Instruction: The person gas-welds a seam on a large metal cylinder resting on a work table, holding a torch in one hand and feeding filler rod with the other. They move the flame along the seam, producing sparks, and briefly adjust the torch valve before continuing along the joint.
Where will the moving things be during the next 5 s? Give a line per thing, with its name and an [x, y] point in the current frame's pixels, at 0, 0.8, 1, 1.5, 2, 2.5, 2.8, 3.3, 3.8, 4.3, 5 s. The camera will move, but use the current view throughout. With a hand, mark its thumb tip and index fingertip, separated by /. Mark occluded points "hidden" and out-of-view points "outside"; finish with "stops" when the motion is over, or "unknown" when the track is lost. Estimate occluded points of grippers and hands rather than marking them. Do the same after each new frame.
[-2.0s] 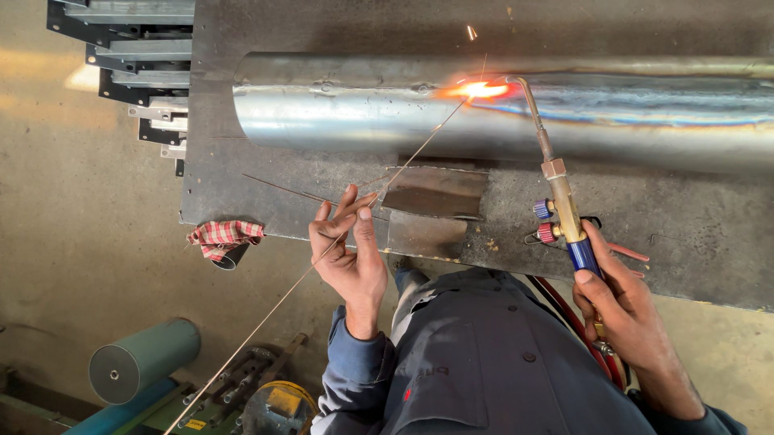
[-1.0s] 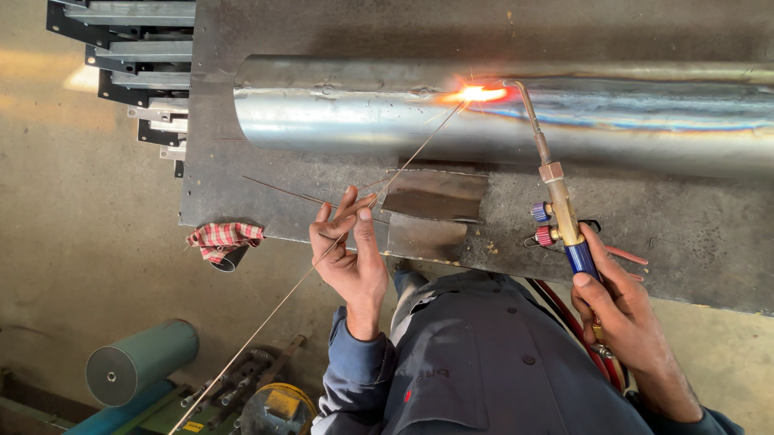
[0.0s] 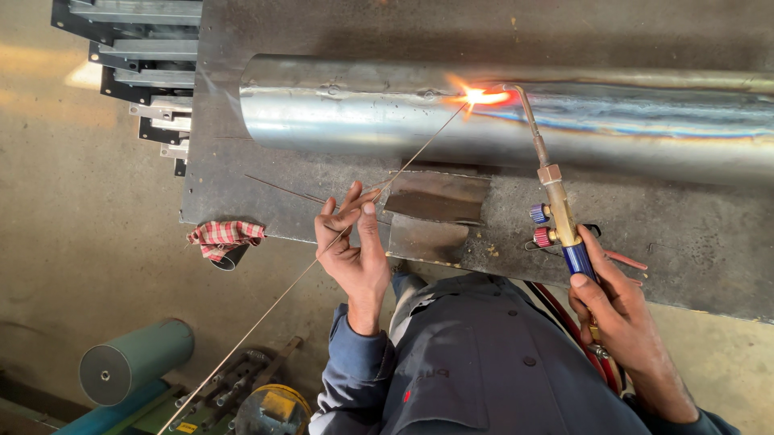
gas welding torch with blue handle: [561, 209] [556, 210] [562, 210] [573, 210] [559, 222] [565, 212] [574, 195] [591, 186] [580, 200] [564, 195] [567, 191]
long thin filler rod: [342, 236] [344, 232] [353, 221] [352, 207] [332, 207] [325, 218] [338, 217] [342, 241] [346, 244] [338, 257] [337, 260]
left hand: [367, 205]/[358, 219] [365, 206]/[357, 219] [363, 207]/[356, 214] [360, 204]/[351, 212] [339, 201]/[345, 190] [330, 222]/[338, 215] [341, 225]/[350, 219] [350, 241]/[341, 225] [358, 233]/[354, 226] [354, 238]/[346, 243] [351, 238]/[341, 252]
right hand: [576, 279]/[580, 230] [573, 283]/[577, 235] [581, 289]/[585, 237] [583, 294]/[585, 235] [545, 308]/[564, 251] [551, 293]/[526, 280] [575, 272]/[546, 262] [619, 251]/[592, 208] [605, 261]/[588, 217] [589, 250]/[579, 211] [594, 247]/[583, 209]

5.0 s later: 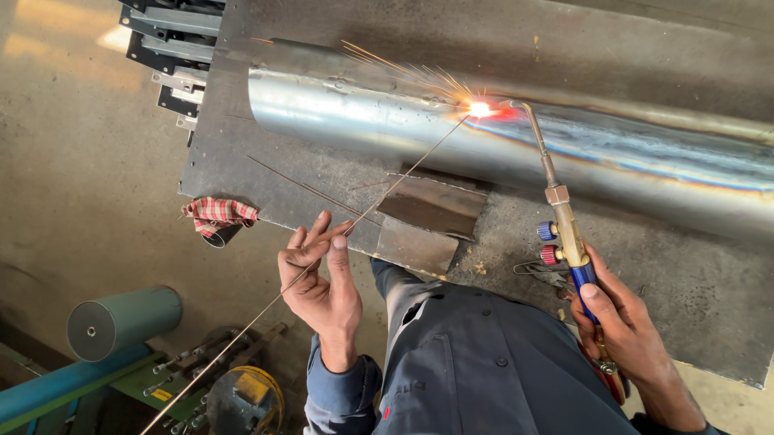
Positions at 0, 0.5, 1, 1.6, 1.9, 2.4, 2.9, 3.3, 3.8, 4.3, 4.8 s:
left hand: [339, 237]/[327, 249] [338, 237]/[326, 248] [342, 236]/[329, 247] [344, 234]/[331, 246] [343, 233]/[330, 246] [344, 230]/[332, 243] [345, 228]/[332, 241] stops

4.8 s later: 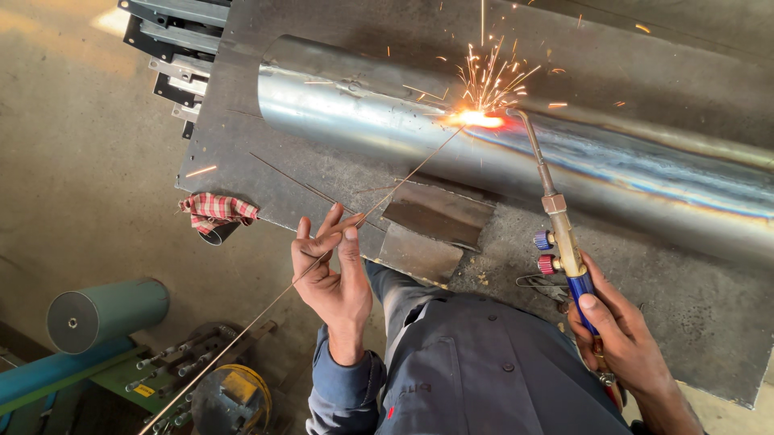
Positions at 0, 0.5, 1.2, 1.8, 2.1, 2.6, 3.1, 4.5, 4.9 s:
gas welding torch with blue handle: [564, 234] [567, 235] [564, 231] [562, 230] [559, 230] [559, 227] [558, 228] [553, 224] [551, 223]
long thin filler rod: [318, 261] [319, 261] [314, 263] [313, 261] [308, 263] [304, 262] [301, 262] stops
left hand: [351, 229]/[337, 242] [354, 228]/[339, 240] [356, 222]/[341, 234] [355, 219]/[340, 231] [355, 218]/[341, 229] [353, 214]/[341, 225] [352, 212]/[340, 222] [355, 204]/[343, 214] [357, 201]/[345, 211]
right hand: [581, 294]/[576, 253] [586, 296]/[581, 255] [581, 292]/[576, 251] [580, 292]/[575, 251] [579, 291]/[574, 250] [577, 287]/[572, 247] [578, 289]/[574, 248] [572, 284]/[567, 241] [572, 282]/[565, 240]

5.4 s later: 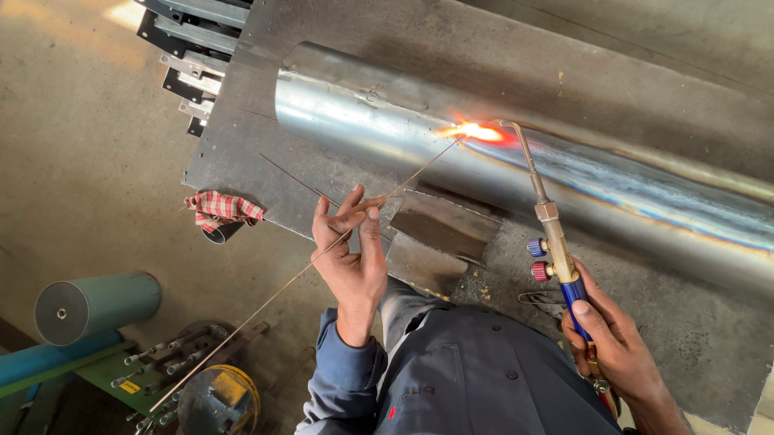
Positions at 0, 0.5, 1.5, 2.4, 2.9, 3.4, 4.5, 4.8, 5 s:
gas welding torch with blue handle: [556, 242] [554, 241] [555, 240] [562, 247] [554, 237] [562, 224] [561, 243] [553, 241] [548, 238]
left hand: [372, 210]/[360, 219] [372, 209]/[360, 218] [354, 222]/[342, 231] [356, 223]/[347, 228] [355, 227]/[348, 233] [351, 224]/[344, 230] [335, 233]/[332, 241] [344, 237]/[337, 245] [345, 235]/[335, 244]

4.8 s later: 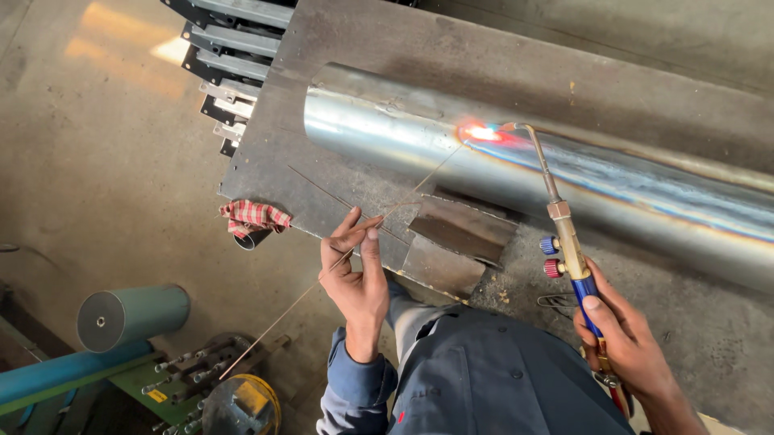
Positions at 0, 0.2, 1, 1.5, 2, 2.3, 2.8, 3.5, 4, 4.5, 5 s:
gas welding torch with blue handle: [568, 240] [564, 238] [563, 239] [563, 238] [560, 236] [559, 235] stops
long thin filler rod: [341, 261] [343, 256] [346, 252] [343, 250] [343, 249] [344, 247] [343, 244] [341, 240] stops
left hand: [370, 230]/[363, 237] [371, 229]/[361, 236] [376, 225]/[365, 231] [375, 221]/[366, 230] [376, 217]/[368, 226] [377, 215]/[369, 224] [377, 213]/[369, 221] [377, 209]/[370, 215] [378, 206]/[370, 213] stops
right hand: [585, 299]/[581, 260] [580, 296]/[577, 258] [581, 295]/[578, 260] [582, 295]/[578, 259] [580, 293]/[576, 257] [578, 290]/[574, 255] stops

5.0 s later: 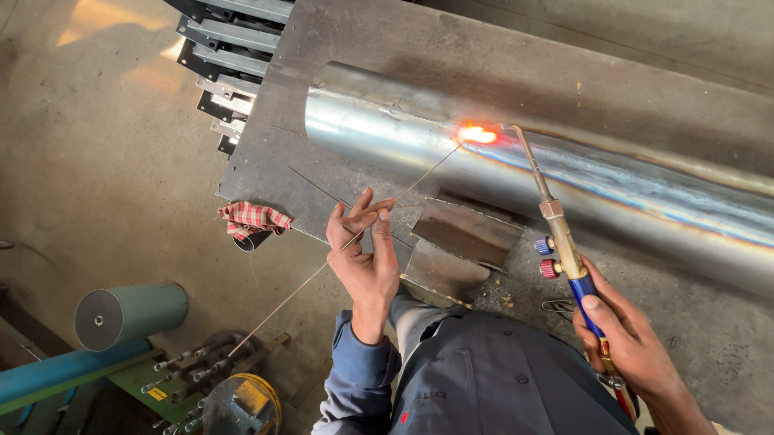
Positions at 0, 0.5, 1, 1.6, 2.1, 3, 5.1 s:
long thin filler rod: [345, 248] [353, 242] [353, 240] [348, 241] [345, 239] [346, 232] [399, 192]
left hand: [383, 213]/[376, 217] [391, 209]/[383, 217] [394, 206]/[385, 215] [389, 205]/[382, 213] [385, 203]/[379, 208] [388, 196]/[382, 204] [401, 189]/[412, 212]

